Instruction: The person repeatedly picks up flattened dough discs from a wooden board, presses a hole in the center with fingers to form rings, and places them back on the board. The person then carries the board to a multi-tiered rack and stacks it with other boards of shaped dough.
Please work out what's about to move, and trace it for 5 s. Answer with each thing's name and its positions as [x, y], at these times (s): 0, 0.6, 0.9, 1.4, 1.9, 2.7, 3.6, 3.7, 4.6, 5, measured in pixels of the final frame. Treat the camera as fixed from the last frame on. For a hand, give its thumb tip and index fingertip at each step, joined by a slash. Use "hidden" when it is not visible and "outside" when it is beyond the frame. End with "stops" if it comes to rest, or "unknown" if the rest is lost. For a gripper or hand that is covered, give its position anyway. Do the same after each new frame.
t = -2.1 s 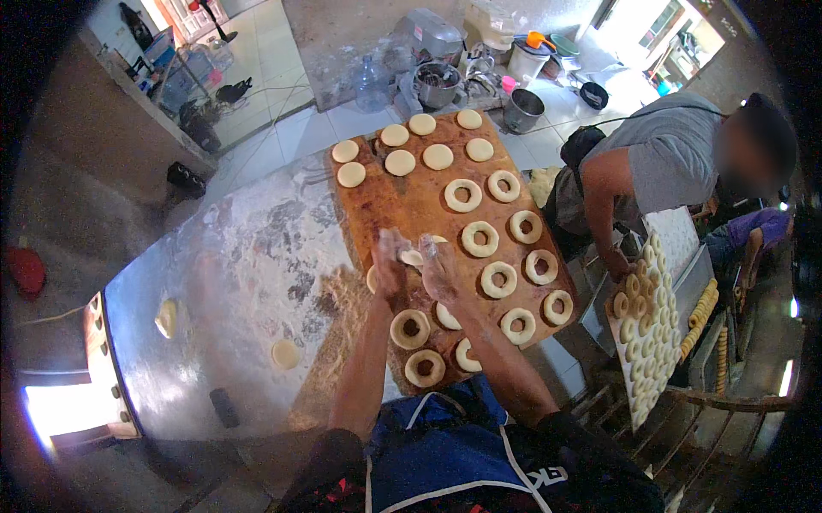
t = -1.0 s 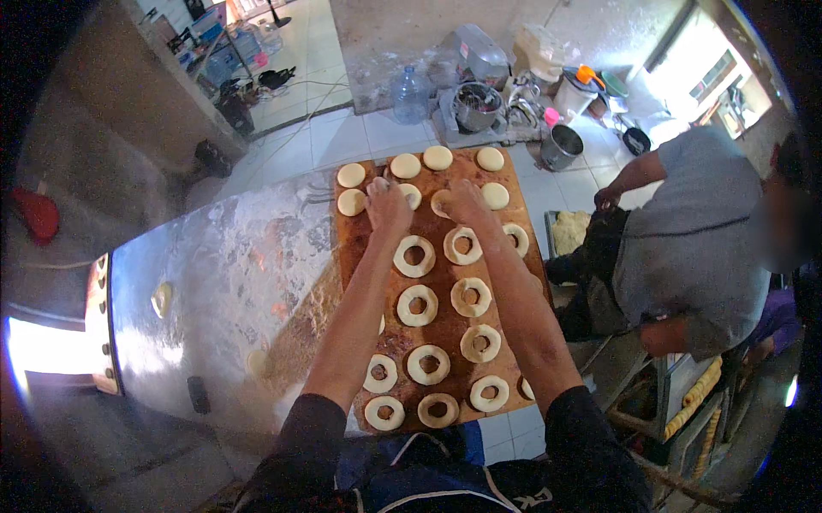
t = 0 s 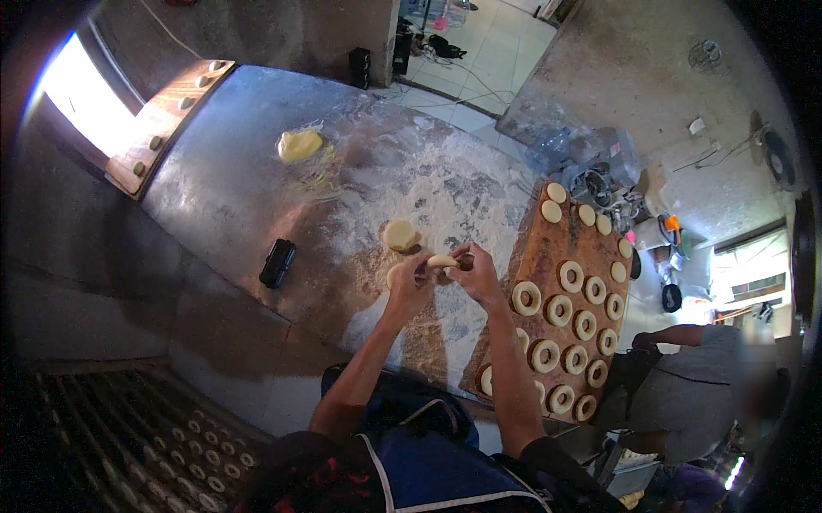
pale round dough piece: [443, 262] [438, 279] [451, 279] [495, 296] [535, 294] [548, 291] [543, 260] stops
pale round dough piece: [551, 210] [551, 210] [551, 210] [551, 210] [551, 210] [551, 210] [551, 210] [542, 211] [428, 235] [427, 236]
pale round dough piece: [587, 214] [587, 214] [587, 214] [587, 214] [587, 214] [587, 214] [575, 212] [573, 213] [451, 228] [453, 253]
left hand: [429, 278]/[427, 259] [425, 271]/[420, 254] [430, 261]/[435, 262] [486, 270]/[482, 287] [530, 267]/[530, 282] [538, 261]/[534, 271] [543, 219]/[542, 203] [540, 213]/[536, 200] [433, 250]/[423, 235] [450, 257]/[448, 248]
right hand: [445, 268]/[452, 256] [432, 293]/[445, 263] [475, 266]/[464, 272] [508, 279]/[494, 293] [552, 286]/[537, 303] [559, 280]/[548, 280] [569, 215]/[576, 203] [569, 216]/[576, 208] [454, 234]/[464, 225] [455, 259]/[469, 246]

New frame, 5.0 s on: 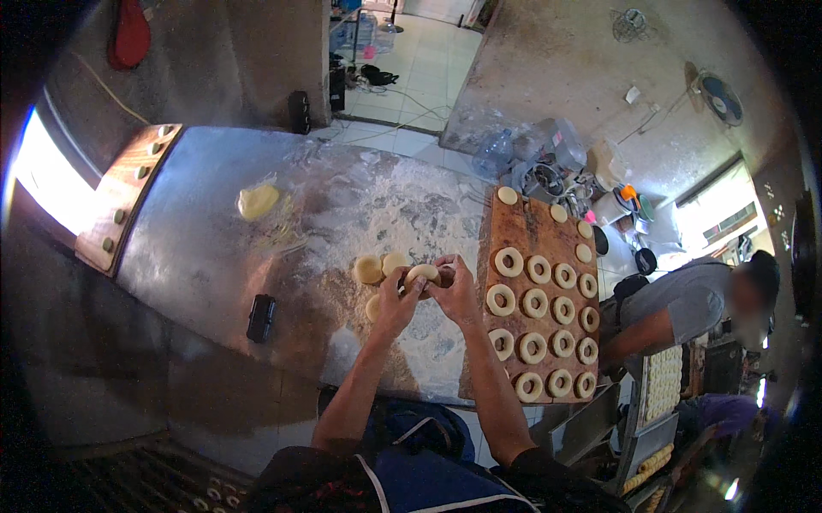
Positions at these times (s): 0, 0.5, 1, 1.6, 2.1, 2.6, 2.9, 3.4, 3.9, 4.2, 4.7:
pale round dough piece: [423, 274] [425, 283] [461, 289] [497, 268] [515, 234] [505, 229] stops
pale round dough piece: [583, 253] [583, 253] [583, 253] [583, 253] [583, 253] [583, 253] [578, 255] [457, 270] [406, 291] [413, 296] [416, 303]
left hand: [421, 279]/[416, 271] [406, 278]/[405, 261] [445, 263]/[447, 278] [469, 242]/[483, 254] [484, 216]/[489, 224] [496, 224]/[490, 218] [490, 222]/[485, 212] [371, 293]/[369, 287] [404, 298]/[399, 292] [410, 300]/[409, 293] [412, 315]/[407, 283]
right hand: [426, 280]/[436, 265] [456, 263]/[437, 280] [471, 266]/[463, 293] [499, 266]/[492, 270] [521, 227]/[513, 234] [562, 236]/[577, 231] [571, 252]/[580, 242] [454, 274]/[455, 260] [414, 296]/[420, 287] [413, 304]/[426, 287] [441, 280]/[425, 289]

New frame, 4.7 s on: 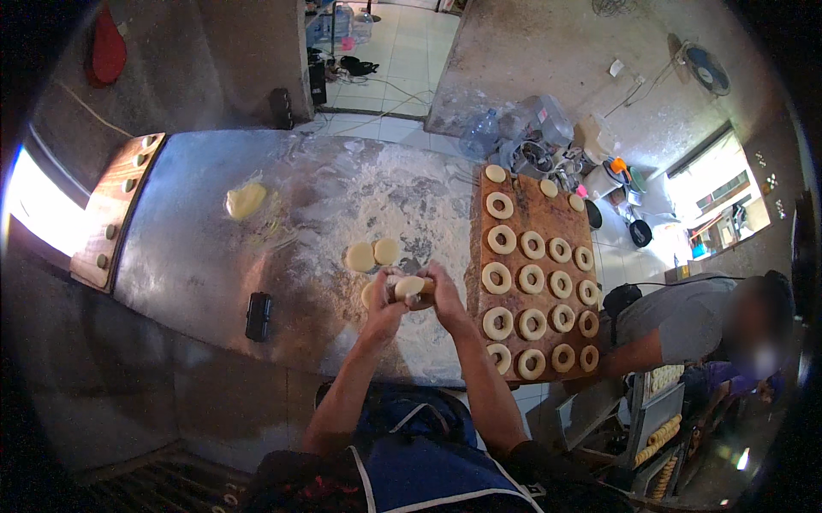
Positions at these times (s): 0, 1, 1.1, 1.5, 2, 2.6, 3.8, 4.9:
pale round dough piece: [411, 287] [487, 257] [503, 254] [526, 246] [536, 223] [529, 217] stops
pale round dough piece: [548, 187] [548, 187] [548, 187] [548, 187] [548, 187] [547, 187] [406, 244] [431, 281]
left hand: [407, 300]/[400, 268] [460, 233]/[466, 236] [489, 231]/[485, 237] [504, 219]/[517, 231] [509, 197]/[515, 206] [518, 215]/[511, 205] [397, 258]/[389, 256] [411, 256]/[412, 258]
right hand: [434, 262]/[419, 272] [507, 235]/[500, 258] [518, 236]/[512, 260] [548, 233]/[533, 251] [541, 225]/[540, 224] [536, 191]/[544, 182] [412, 250]/[418, 238] [450, 250]/[425, 282]

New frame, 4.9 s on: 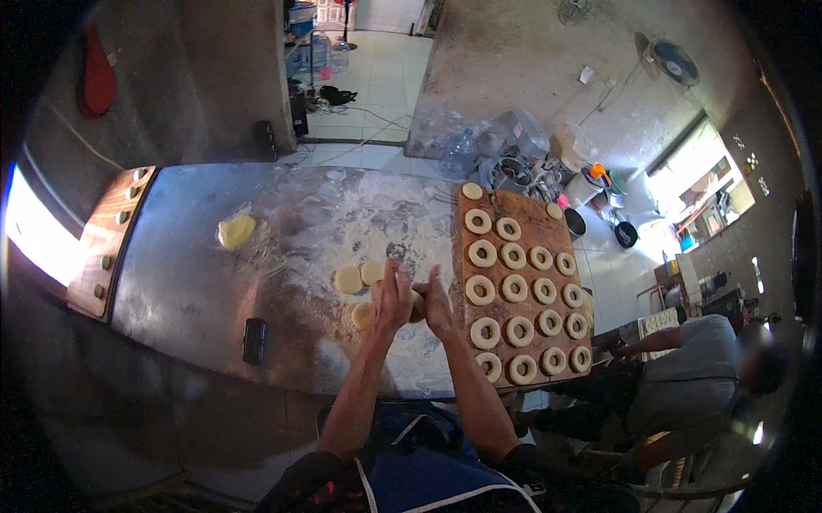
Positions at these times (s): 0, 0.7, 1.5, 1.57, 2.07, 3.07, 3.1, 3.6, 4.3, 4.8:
pale round dough piece: [416, 296] [458, 288] [517, 257] [522, 252] [533, 239] [538, 234] stops
pale round dough piece: [555, 210] [555, 210] [555, 210] [555, 210] [555, 210] [478, 254] [462, 258] [415, 284] [402, 314] [416, 307]
left hand: [395, 275]/[397, 277] [423, 271]/[438, 278] [496, 237]/[505, 247] [503, 234]/[508, 244] [521, 214]/[513, 218] [404, 288]/[400, 285] [385, 299]/[380, 297] [399, 303]/[392, 294] [393, 325]/[391, 301] [387, 291]/[402, 295]
right hand: [432, 266]/[411, 299] [478, 267]/[461, 284] [539, 243]/[518, 253] [536, 240]/[519, 254] [542, 236]/[554, 230] [480, 255]/[480, 244] [460, 263]/[459, 252] [422, 282]/[427, 272] [420, 287]/[404, 291] [431, 290]/[429, 284]

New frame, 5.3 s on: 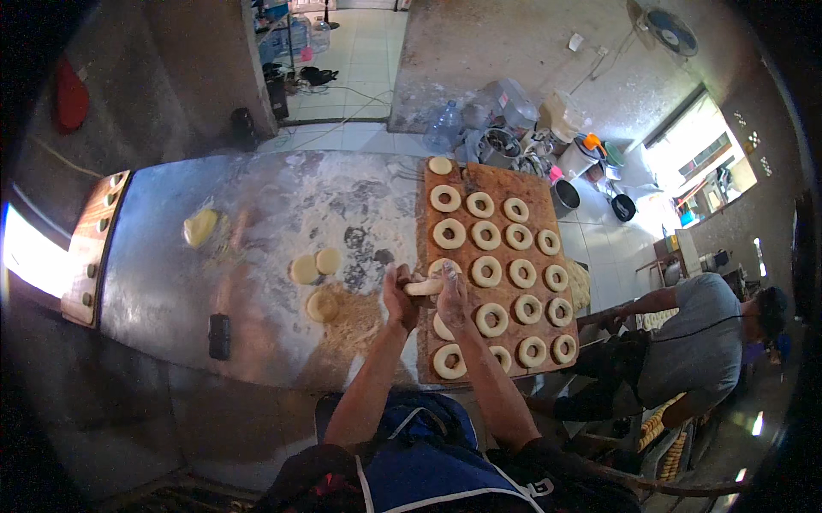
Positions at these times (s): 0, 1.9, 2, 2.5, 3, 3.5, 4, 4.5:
pale round dough piece: [329, 260] [329, 260] [329, 260] [335, 264] [344, 297] [350, 316] [396, 297] [446, 260]
pale round dough piece: [424, 287] [541, 210] stops
left hand: [388, 269]/[413, 275] [508, 210]/[501, 197] [483, 223]/[475, 209] [335, 269]/[325, 254] [344, 303]/[344, 294] [346, 327]/[338, 305] [375, 281]/[385, 292] [434, 240]/[445, 256]
right hand: [443, 265]/[431, 279] [559, 247]/[564, 240] [563, 260]/[566, 254] [480, 280]/[479, 271] [350, 303]/[350, 282] [367, 291]/[356, 291] [408, 278]/[401, 293] [465, 250]/[457, 265]

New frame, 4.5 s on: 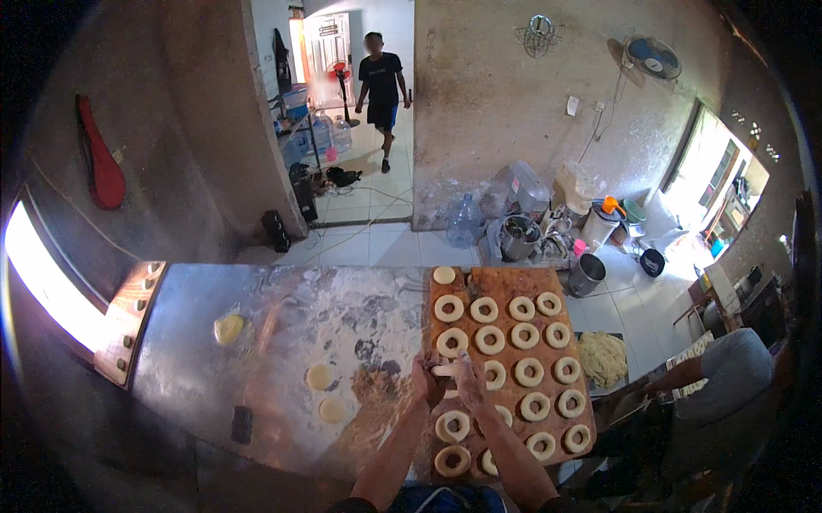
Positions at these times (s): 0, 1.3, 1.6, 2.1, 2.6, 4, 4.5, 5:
pale round dough piece: [444, 369] [540, 281] stops
pale round dough piece: [333, 409] [333, 409] [333, 409] [333, 409] [347, 408] [404, 403] [471, 368] [520, 308]
left hand: [434, 351]/[446, 365] [538, 278]/[527, 273] [517, 292]/[505, 281] [300, 437]/[291, 431] [342, 414]/[339, 405] [381, 388]/[394, 396] [450, 348]/[458, 355] [507, 291]/[511, 296]
right hand: [463, 359]/[458, 372] [560, 297]/[568, 291] [570, 344]/[573, 335] [514, 378]/[512, 375] [357, 417]/[356, 403] [406, 388]/[407, 394] [485, 344]/[475, 359] [536, 290]/[525, 314]

